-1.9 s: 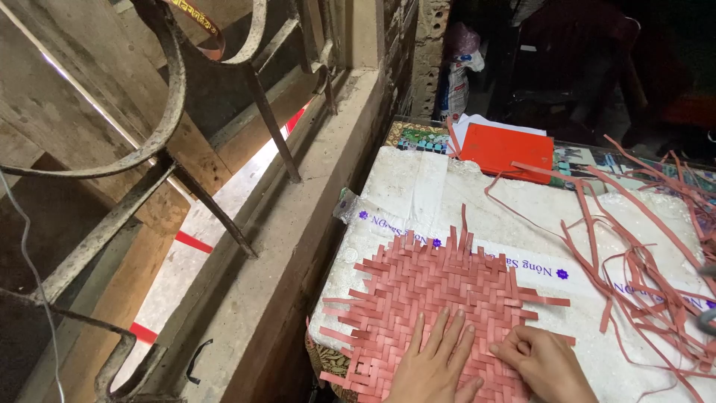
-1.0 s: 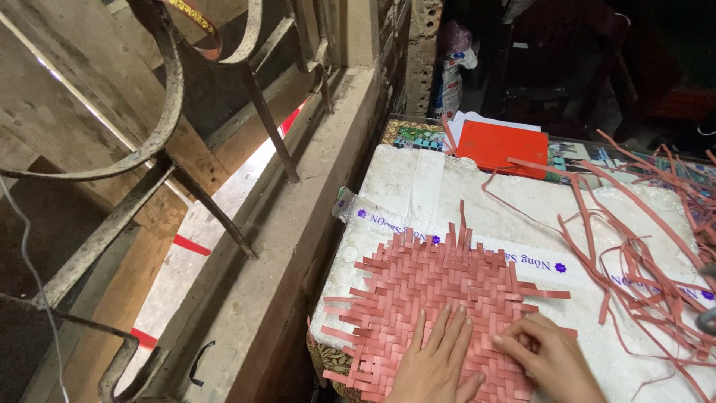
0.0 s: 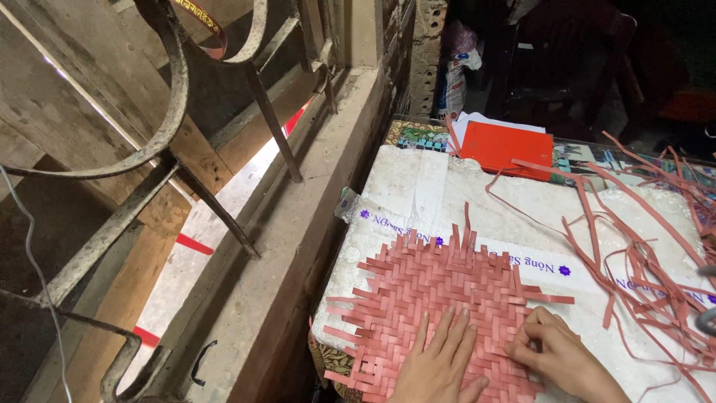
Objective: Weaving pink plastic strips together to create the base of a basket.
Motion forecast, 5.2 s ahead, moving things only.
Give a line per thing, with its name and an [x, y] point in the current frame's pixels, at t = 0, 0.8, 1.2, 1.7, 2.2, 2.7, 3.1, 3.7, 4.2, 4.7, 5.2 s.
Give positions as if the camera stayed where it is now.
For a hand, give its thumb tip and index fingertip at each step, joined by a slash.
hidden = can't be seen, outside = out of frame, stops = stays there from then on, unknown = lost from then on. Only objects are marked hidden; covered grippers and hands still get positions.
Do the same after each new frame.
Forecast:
left hand: [488, 378]/[475, 325] [489, 379]/[478, 327] [487, 379]/[475, 327] [490, 383]/[479, 327] [489, 384]/[477, 330] [489, 386]/[478, 330] [487, 375]/[475, 322] [489, 372]/[476, 319] [489, 377]/[478, 324] [488, 402]/[473, 332] [492, 331]/[490, 292]
right hand: [507, 345]/[529, 358] [497, 342]/[518, 355] [492, 344]/[522, 351] [510, 349]/[522, 361] [537, 338]/[550, 319] [571, 310]/[562, 301] [544, 281]/[540, 276] [527, 291]/[524, 289] [513, 285]/[519, 298] [512, 282]/[511, 291] [504, 289]/[507, 294]

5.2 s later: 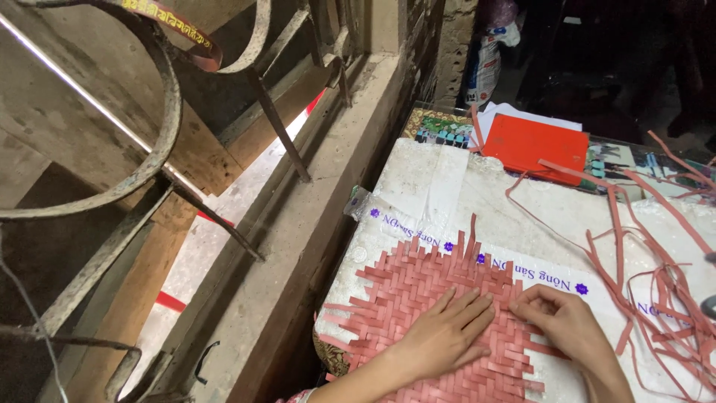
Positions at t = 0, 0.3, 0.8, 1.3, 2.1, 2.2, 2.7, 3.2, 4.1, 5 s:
right hand: [512, 306]/[514, 311] [513, 307]/[519, 319] [512, 303]/[537, 315] [503, 306]/[527, 316] [504, 307]/[520, 317] [506, 302]/[515, 313] [511, 302]/[524, 318] stops

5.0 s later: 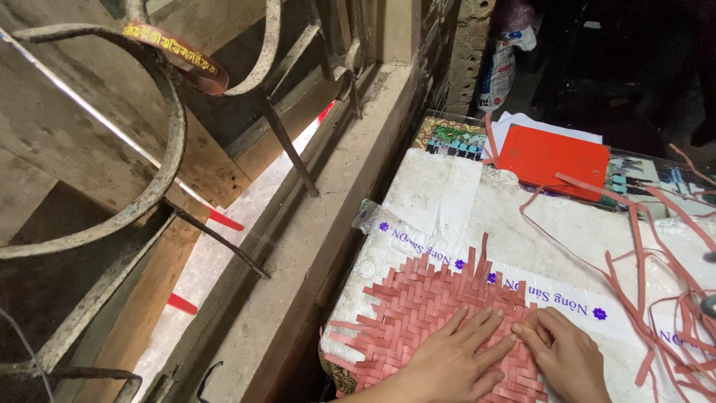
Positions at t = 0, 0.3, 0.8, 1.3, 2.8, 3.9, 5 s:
left hand: [502, 375]/[516, 338] [502, 375]/[516, 338] [502, 377]/[514, 337] [502, 376]/[515, 338] [502, 379]/[504, 325] stops
right hand: [516, 324]/[533, 341] [516, 330]/[533, 331] [536, 329]/[541, 338] [530, 324]/[539, 334] [539, 362]/[531, 369] [517, 356]/[542, 371] [521, 370]/[542, 374]

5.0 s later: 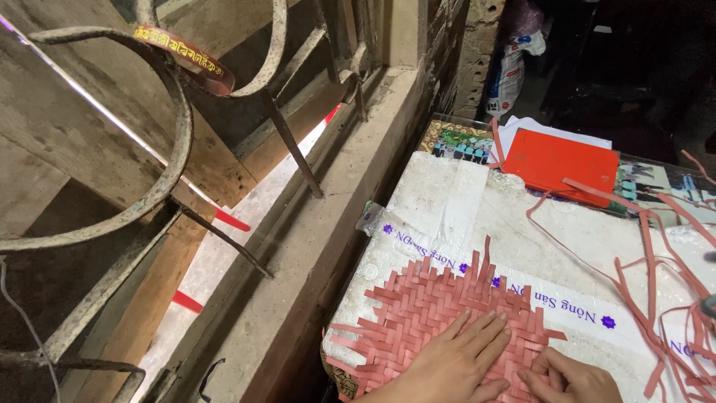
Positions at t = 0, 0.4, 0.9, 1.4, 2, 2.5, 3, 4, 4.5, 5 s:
pink woven plastic basket base: [452, 355] [451, 352] [450, 354] [448, 353] [451, 355] [448, 357] [449, 356] [438, 339] stops
left hand: [506, 384]/[509, 333] [506, 382]/[508, 332] [506, 385]/[508, 332] [506, 382]/[509, 331] [510, 389]/[509, 332] [504, 395]/[511, 347] outside outside/[502, 386] outside/[506, 400] outside
right hand: [525, 378]/[546, 382] [518, 374]/[544, 383] [541, 375]/[545, 377] [532, 367]/[542, 378] [529, 362]/[533, 363] [537, 369]/[539, 373] [556, 355]/[555, 364] [566, 357]/[566, 365] [566, 357]/[565, 361] [577, 349]/[577, 342]

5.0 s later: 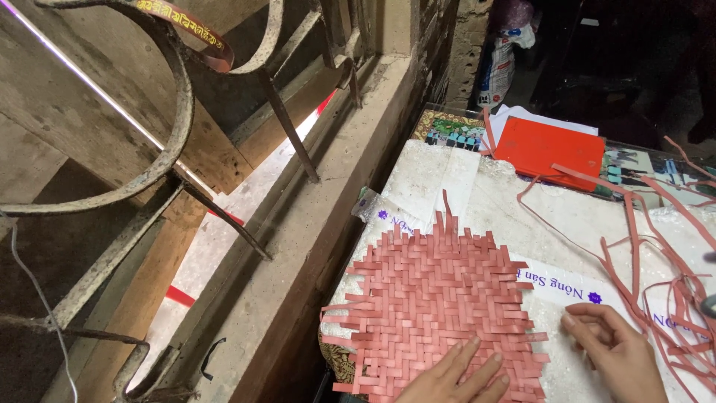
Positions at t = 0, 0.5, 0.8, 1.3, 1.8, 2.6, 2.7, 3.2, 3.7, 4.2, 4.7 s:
pink woven plastic basket base: [436, 316] [444, 336] stops
left hand: [489, 398]/[505, 377] outside outside/[526, 347] [512, 373]/[521, 320] [521, 338]/[521, 318] [512, 304]/[520, 298] [511, 304]/[521, 296] [510, 305]/[514, 294] [513, 305]/[509, 302] [516, 299]/[515, 287] [512, 306]/[510, 305]
right hand: [566, 321]/[566, 315] [554, 318]/[546, 300] [546, 322]/[546, 311] [542, 311]/[538, 315] [535, 313]/[521, 306] [532, 305]/[529, 309] [532, 304]/[529, 311] [527, 306]/[531, 312] [527, 305]/[532, 313] [528, 306]/[528, 312] [531, 313]/[523, 312]

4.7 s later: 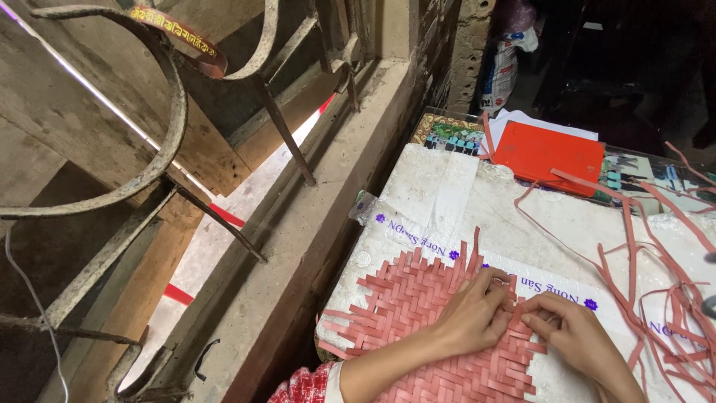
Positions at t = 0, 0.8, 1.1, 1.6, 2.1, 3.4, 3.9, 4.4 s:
left hand: [506, 312]/[505, 310] [508, 319]/[505, 309] [501, 330]/[506, 304] stops
right hand: [527, 319]/[519, 318] [528, 318]/[526, 307] [519, 308]/[523, 312] [526, 321]/[521, 317] [524, 323]/[520, 319] [522, 310]/[524, 304] [523, 311]/[525, 308] [543, 312]/[551, 320]

